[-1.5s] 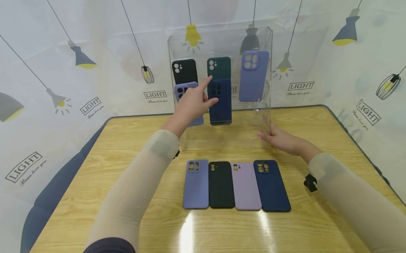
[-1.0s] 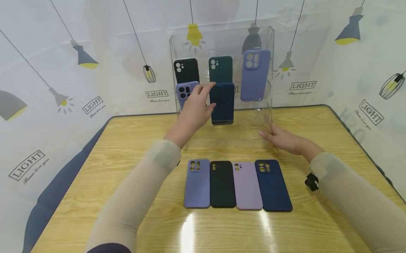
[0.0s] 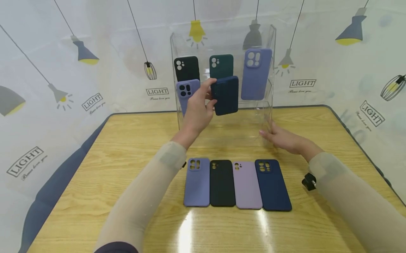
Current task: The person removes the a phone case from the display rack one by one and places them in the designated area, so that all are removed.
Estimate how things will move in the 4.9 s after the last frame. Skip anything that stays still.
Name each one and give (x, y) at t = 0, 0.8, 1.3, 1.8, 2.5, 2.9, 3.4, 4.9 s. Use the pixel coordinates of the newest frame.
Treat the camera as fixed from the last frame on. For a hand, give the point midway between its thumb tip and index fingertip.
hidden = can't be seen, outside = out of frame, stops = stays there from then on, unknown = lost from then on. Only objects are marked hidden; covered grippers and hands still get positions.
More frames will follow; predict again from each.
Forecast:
navy blue phone case: (225, 96) (167, 107) (159, 136) (169, 169) (173, 179) (173, 181) stops
left hand: (215, 92) (155, 107) (148, 127) (164, 151) (170, 161) (170, 163) (171, 164) (175, 110)

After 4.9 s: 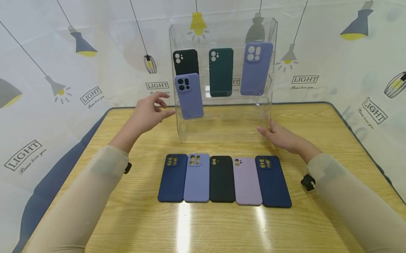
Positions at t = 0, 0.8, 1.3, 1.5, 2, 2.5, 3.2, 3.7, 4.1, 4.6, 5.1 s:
lavender phone case: (189, 96) (190, 96) (190, 98) (190, 98) (191, 99) (190, 96) (169, 80) (145, 99) (144, 125) (147, 169) (148, 178)
left hand: (175, 105) (185, 84) (185, 89) (184, 89) (185, 90) (185, 89) (158, 75) (134, 91) (135, 112) (148, 150) (151, 159)

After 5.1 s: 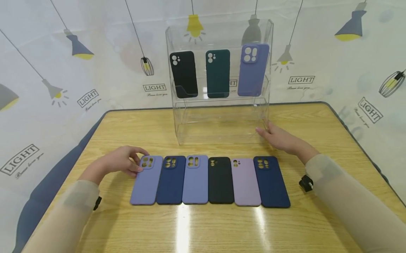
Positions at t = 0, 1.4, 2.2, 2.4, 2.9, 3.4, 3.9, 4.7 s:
black phone case: (184, 74) (184, 74) (184, 74) (184, 74) (184, 74) (186, 75) (186, 75) (171, 57)
left hand: (149, 161) (150, 159) (168, 122) (173, 108) (177, 68) (180, 66) (180, 68) (157, 54)

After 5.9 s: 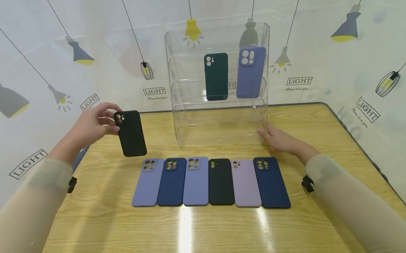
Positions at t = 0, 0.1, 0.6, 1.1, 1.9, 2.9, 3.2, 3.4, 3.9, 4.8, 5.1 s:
black phone case: (131, 134) (130, 141) (122, 170) (125, 182) (128, 182) (124, 175) stops
left hand: (125, 122) (125, 128) (122, 152) (128, 163) (131, 166) (174, 125) (183, 124) stops

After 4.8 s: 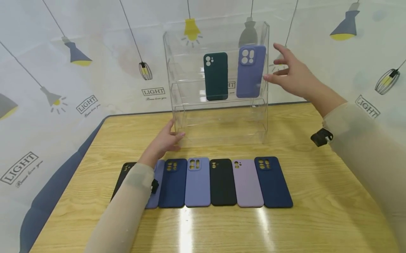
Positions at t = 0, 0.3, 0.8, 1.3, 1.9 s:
lavender phone case: (251, 72) (251, 72) (251, 72) (247, 73) (243, 71)
right hand: (266, 64) (261, 58) (260, 62) (253, 63) (248, 64)

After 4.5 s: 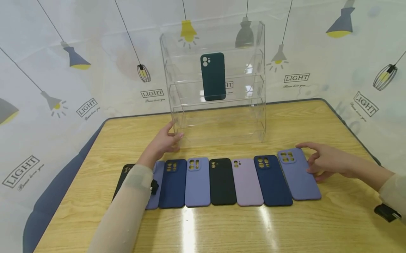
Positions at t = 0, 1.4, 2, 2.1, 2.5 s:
right hand: (297, 156) (288, 122) (259, 88) (254, 84) (238, 64)

